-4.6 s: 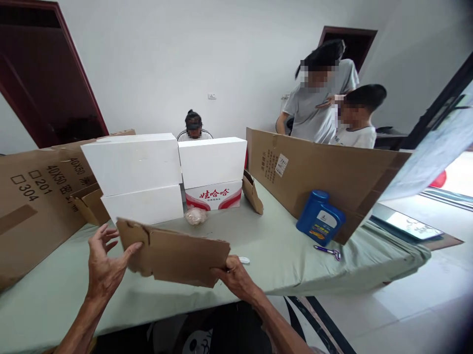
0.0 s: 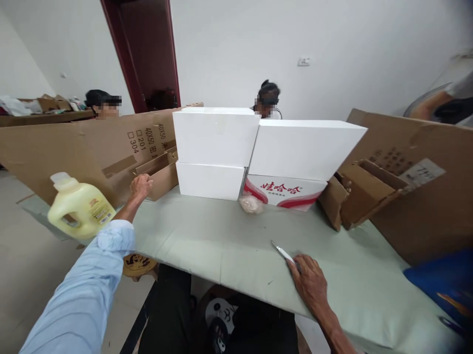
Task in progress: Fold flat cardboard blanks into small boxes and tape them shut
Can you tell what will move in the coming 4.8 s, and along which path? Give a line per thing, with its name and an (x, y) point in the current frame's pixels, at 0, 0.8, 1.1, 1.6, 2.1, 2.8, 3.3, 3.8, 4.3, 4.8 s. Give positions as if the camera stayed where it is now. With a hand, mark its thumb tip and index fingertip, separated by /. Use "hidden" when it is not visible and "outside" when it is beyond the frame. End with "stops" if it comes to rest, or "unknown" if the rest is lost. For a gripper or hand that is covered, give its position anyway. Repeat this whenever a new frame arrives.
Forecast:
small taped brown cardboard box: (159, 181) (163, 220) (174, 225) (217, 252) (239, 251) (236, 241) (231, 239) stops
white utility knife: (285, 255) (285, 255) (285, 255) (285, 255) (285, 255) (292, 260) (289, 245) (249, 236) (244, 235) (244, 235)
strip of clear tape: hidden hidden hidden hidden (243, 256) (234, 228) (227, 225) stops
right hand: (288, 260)/(291, 261) (272, 282)/(264, 268) (285, 318)/(273, 304) (274, 300)/(279, 260) (277, 265)/(271, 263) (290, 262)/(293, 264) (297, 249)/(289, 246) (259, 238)/(258, 238) (251, 235)/(257, 237) (250, 232)/(260, 237)

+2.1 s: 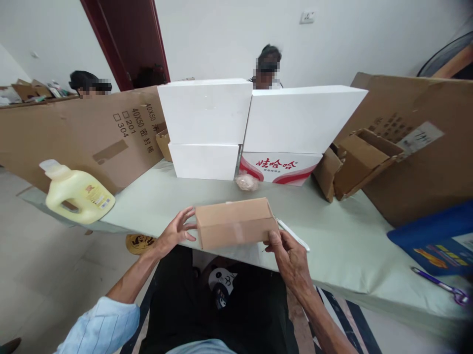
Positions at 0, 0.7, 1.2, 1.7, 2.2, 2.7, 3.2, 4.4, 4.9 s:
small taped brown cardboard box: (235, 223) (231, 215) (226, 213) (225, 213) (225, 214) stops
white utility knife: (294, 236) (286, 228) (282, 213) (241, 206) (236, 205) (236, 205) (282, 199) (302, 251) (302, 251)
strip of clear tape: (238, 226) (229, 202) (222, 200) (223, 201) (223, 201) (223, 202) (222, 205) (220, 211) (220, 207)
left hand: (194, 233)/(195, 207) (207, 231)/(207, 193) (208, 231)/(203, 201) (210, 234)/(205, 211) (208, 234)/(205, 211) (208, 234)/(205, 211) (205, 233)/(202, 206) (216, 210)/(220, 205) (216, 203)/(220, 209)
right hand: (269, 231)/(265, 231) (284, 230)/(287, 233) (289, 217)/(282, 215) (251, 208)/(252, 209) (243, 205)/(251, 208) (243, 203)/(253, 208) (283, 205)/(281, 203) (238, 204)/(233, 204) (236, 203)/(234, 207)

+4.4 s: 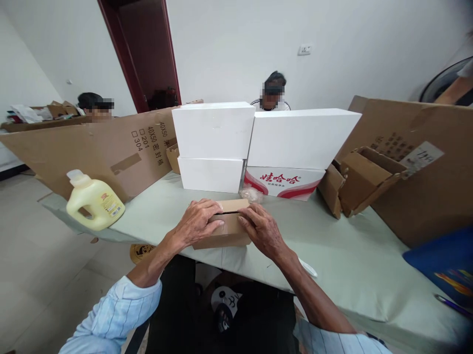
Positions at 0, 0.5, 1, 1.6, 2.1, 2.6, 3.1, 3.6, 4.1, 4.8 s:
small taped brown cardboard box: (225, 224) (225, 225) (224, 224) (223, 225) (223, 225) (223, 225) (222, 228) (220, 231) (218, 234) (208, 255)
strip of clear tape: (224, 222) (224, 218) (223, 217) (222, 217) (222, 218) (222, 220) (221, 226) (219, 244) (219, 265) (194, 229)
left hand: (221, 221)/(224, 216) (221, 215)/(224, 220) (221, 214)/(221, 219) (220, 214)/(219, 218) (221, 214)/(217, 221) (222, 216)/(219, 224) (219, 222)/(215, 232) (220, 243)/(214, 252) (220, 265)/(214, 276) (195, 215)/(189, 222)
right hand: (241, 216)/(237, 216) (240, 215)/(238, 219) (239, 215)/(237, 218) (237, 214)/(234, 218) (236, 214)/(234, 219) (236, 215)/(234, 220) (238, 217)/(235, 223) (239, 226)/(235, 231) (241, 229)/(237, 233) (233, 253)/(229, 256)

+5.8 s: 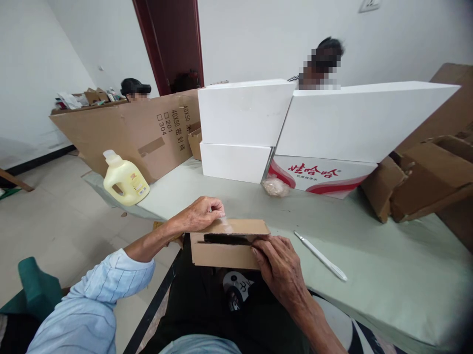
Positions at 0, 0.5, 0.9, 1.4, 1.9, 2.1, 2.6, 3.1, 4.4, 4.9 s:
small taped brown cardboard box: (228, 244) (228, 245) (227, 245) (228, 245) (227, 246) (227, 248) (227, 249) (229, 254) hidden (246, 233)
strip of clear tape: (225, 222) (225, 228) (225, 229) (226, 233) (224, 231) (218, 217) (225, 197) (263, 175) (279, 196) hidden
left hand: (223, 214)/(219, 219) (222, 219)/(218, 223) (221, 219)/(221, 227) (226, 236)/(226, 243) (225, 226)/(220, 236) (219, 212)/(214, 220) (229, 191)/(223, 198) (261, 174)/(259, 179) (269, 200)/(276, 194) unknown
right hand: (256, 247)/(252, 246) (256, 247)/(252, 232) (255, 247)/(253, 233) (254, 246)/(251, 230) (254, 248)/(251, 233) (254, 251)/(251, 236) (255, 254)/(250, 239) (253, 258)/(249, 244) unknown

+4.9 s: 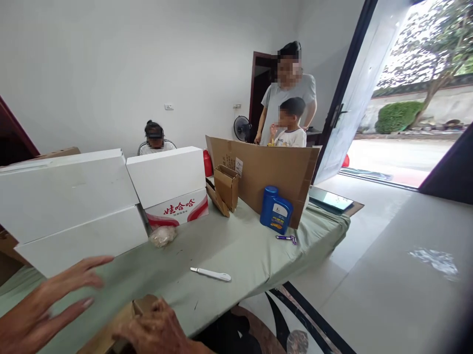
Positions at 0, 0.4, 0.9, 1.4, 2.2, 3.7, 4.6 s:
small taped brown cardboard box: (118, 329) outside (74, 345) (75, 345) (92, 338) hidden (225, 188)
right hand: outside/(111, 337) (114, 319)/(115, 288) (120, 321)/(110, 306) (120, 345)/outside (136, 316)/(134, 282) unknown

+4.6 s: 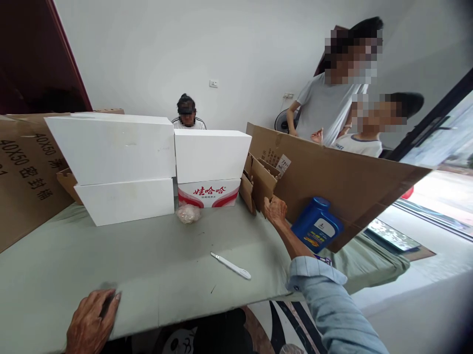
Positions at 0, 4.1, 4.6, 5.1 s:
small taped brown cardboard box: (264, 186) hidden hidden (241, 181)
small open brown cardboard box: hidden (86, 180) (72, 205) (32, 274)
left hand: (116, 299)/(116, 294) (91, 179)/(88, 175) unknown

